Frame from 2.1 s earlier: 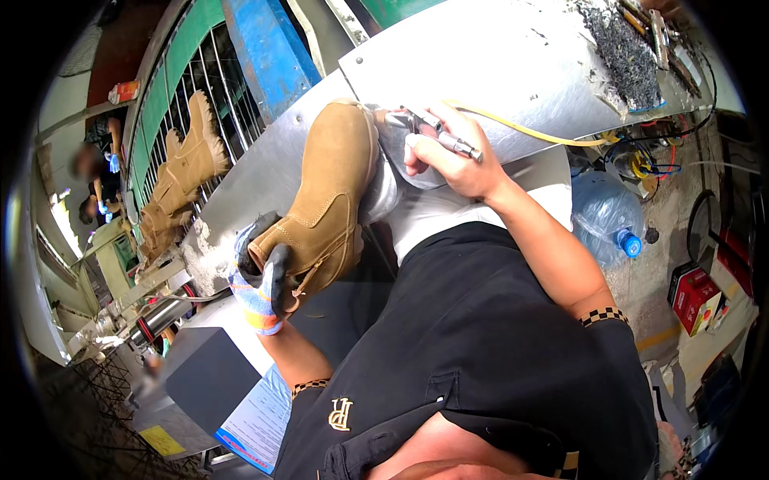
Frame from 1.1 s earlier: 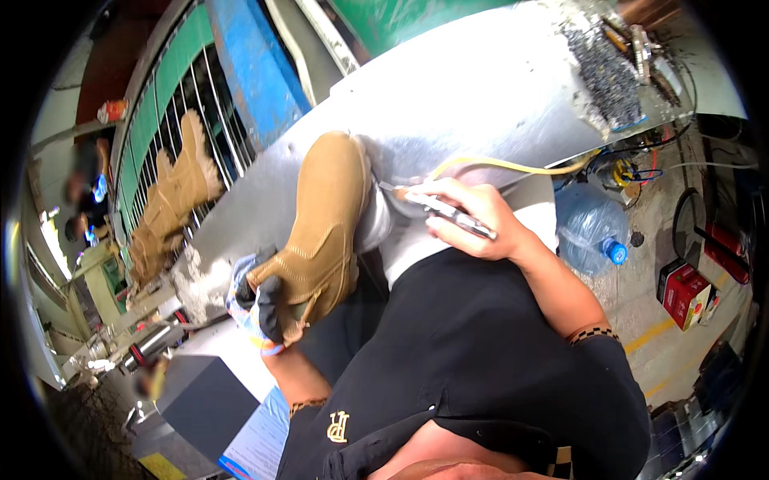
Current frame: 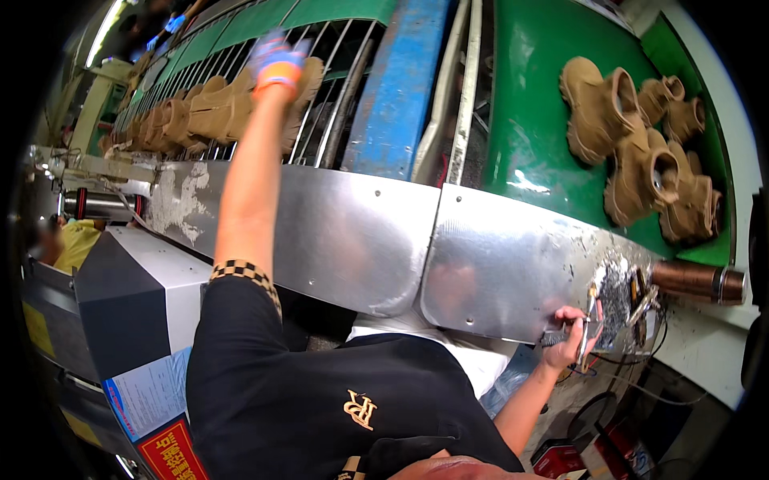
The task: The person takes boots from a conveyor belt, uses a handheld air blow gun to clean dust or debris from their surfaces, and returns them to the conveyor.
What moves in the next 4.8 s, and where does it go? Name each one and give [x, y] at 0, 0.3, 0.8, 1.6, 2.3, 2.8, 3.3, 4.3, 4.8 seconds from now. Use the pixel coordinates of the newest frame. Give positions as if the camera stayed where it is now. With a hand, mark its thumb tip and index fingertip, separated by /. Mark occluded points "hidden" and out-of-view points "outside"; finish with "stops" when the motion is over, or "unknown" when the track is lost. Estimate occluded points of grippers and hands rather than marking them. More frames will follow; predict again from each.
metal air blow gun: [586, 330] [595, 327] [590, 321] [594, 305] [508, 362] [492, 283] [452, 312] [431, 283] [431, 308]
tan suede boot: [297, 96] [297, 96] [344, 210] [380, 263] [406, 295] [403, 252] [377, 227] [337, 222] [373, 233]
left hand: [312, 49]/[284, 36] [258, 89]/[244, 105] [335, 271]/[331, 260] [454, 253]/[449, 192] [404, 262]/[412, 157] [394, 193]/[410, 120] [341, 129]/[381, 99] [283, 262]/[298, 255] [337, 285]/[377, 307]
right hand: [579, 321]/[597, 301] [587, 318]/[600, 298] [585, 306]/[597, 288] [588, 295]/[592, 282] [492, 362]/[512, 326] [467, 290]/[485, 240] [441, 315]/[453, 282] [420, 286]/[431, 260] [417, 310]/[422, 283]

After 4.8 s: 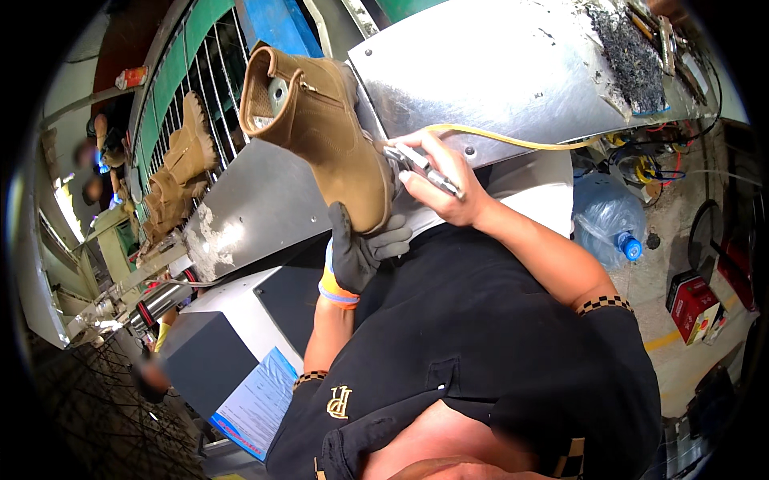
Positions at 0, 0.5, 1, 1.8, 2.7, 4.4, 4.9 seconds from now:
metal air blow gun: [423, 167] [485, 197] [512, 166] [604, 120] [598, 68] [623, 77] [603, 69]
tan suede boot: [324, 138] [330, 131] [334, 136] [331, 145] outside outside outside
tan suede boot: [190, 146] [190, 146] [190, 146] [190, 146] [190, 146] [295, 159] [303, 174]
left hand: [328, 205]/[388, 204] [367, 182]/[439, 198] [412, 129]/[500, 147] [165, 219]/[148, 176] outside [327, 231]/[318, 215] [345, 108]/[330, 58]
right hand: [406, 177]/[397, 148] [470, 211]/[459, 182] [490, 173]/[489, 142] [593, 126]/[590, 93] [587, 67]/[584, 39] [601, 68]/[605, 39] [592, 70]/[591, 38]

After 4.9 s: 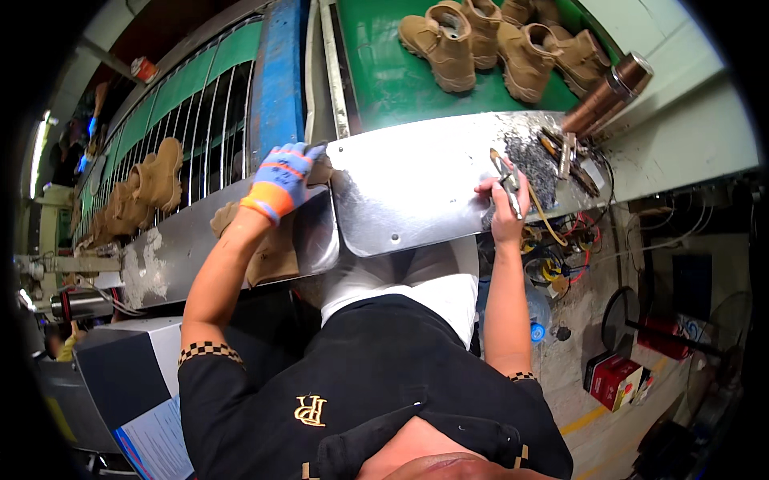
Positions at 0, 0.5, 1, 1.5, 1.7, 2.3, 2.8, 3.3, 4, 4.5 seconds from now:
metal air blow gun: [507, 184] [531, 192] [436, 232] [346, 149] [358, 164] [380, 230] [382, 235] [357, 222] [355, 240] [364, 255]
tan suede boot: [274, 228] [271, 220] [269, 200] [284, 188] [283, 188] [293, 187] [283, 203] [273, 203] [294, 211] [296, 212]
left hand: [318, 189]/[321, 147] [242, 225]/[194, 163] [290, 178]/[279, 113] [286, 136]/[281, 91] [281, 130]/[280, 91] [259, 113]/[271, 87] [212, 149]/[241, 135] [209, 228]/[226, 223] [258, 276]/[291, 283] [271, 273]/[313, 282]
right hand: [498, 185]/[504, 162] [522, 191]/[533, 170] [425, 244]/[425, 205] [328, 167]/[317, 122] [343, 176]/[336, 136] [372, 239]/[368, 208] [373, 243]/[369, 217] [346, 225]/[345, 200] [347, 245]/[343, 219] [356, 261]/[349, 233]

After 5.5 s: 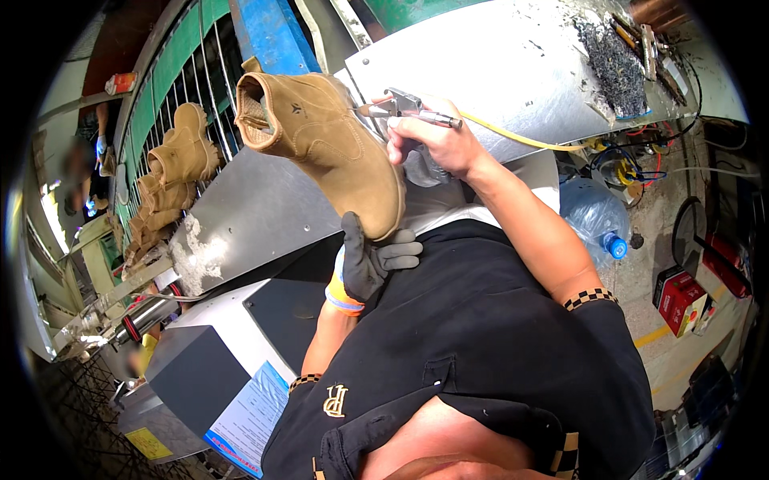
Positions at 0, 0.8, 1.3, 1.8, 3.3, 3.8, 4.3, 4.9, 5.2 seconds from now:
metal air blow gun: [408, 109] [469, 184] [514, 180] [493, 213] [483, 158] [591, 102] [591, 92] [599, 98] [600, 94]
tan suede boot: [327, 146] [331, 152] [344, 161] [348, 164] [357, 179] [352, 191] [331, 69] outside outside
left hand: [341, 217]/[396, 216] [362, 209]/[424, 214] [407, 164]/[488, 182] [417, 149]/[492, 173] [268, 250]/[267, 214] [281, 250]/[276, 214] [279, 41]/[290, 31] outside [187, 45]/[174, 49]
right hand: [397, 127]/[374, 108] [454, 196]/[432, 170] [489, 193]/[473, 165] [484, 217]/[479, 171] [462, 163]/[454, 119] [571, 103]/[575, 67] [577, 92]/[581, 60] [586, 95]/[593, 67] [587, 93]/[597, 64]

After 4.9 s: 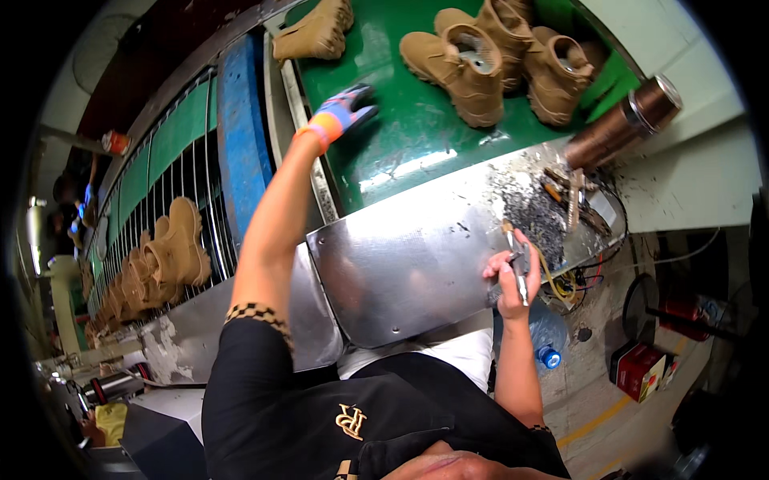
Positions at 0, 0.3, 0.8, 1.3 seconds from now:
tan suede boot: [315, 32] [315, 32] [315, 32] [281, 60]
left hand: [368, 107]/[362, 87] [181, 158]/[170, 153] [266, 70]/[224, 75] [267, 52]/[258, 47]
right hand: [505, 264]/[517, 231] [507, 262]/[521, 228] [510, 270]/[529, 240] [508, 275]/[530, 249]

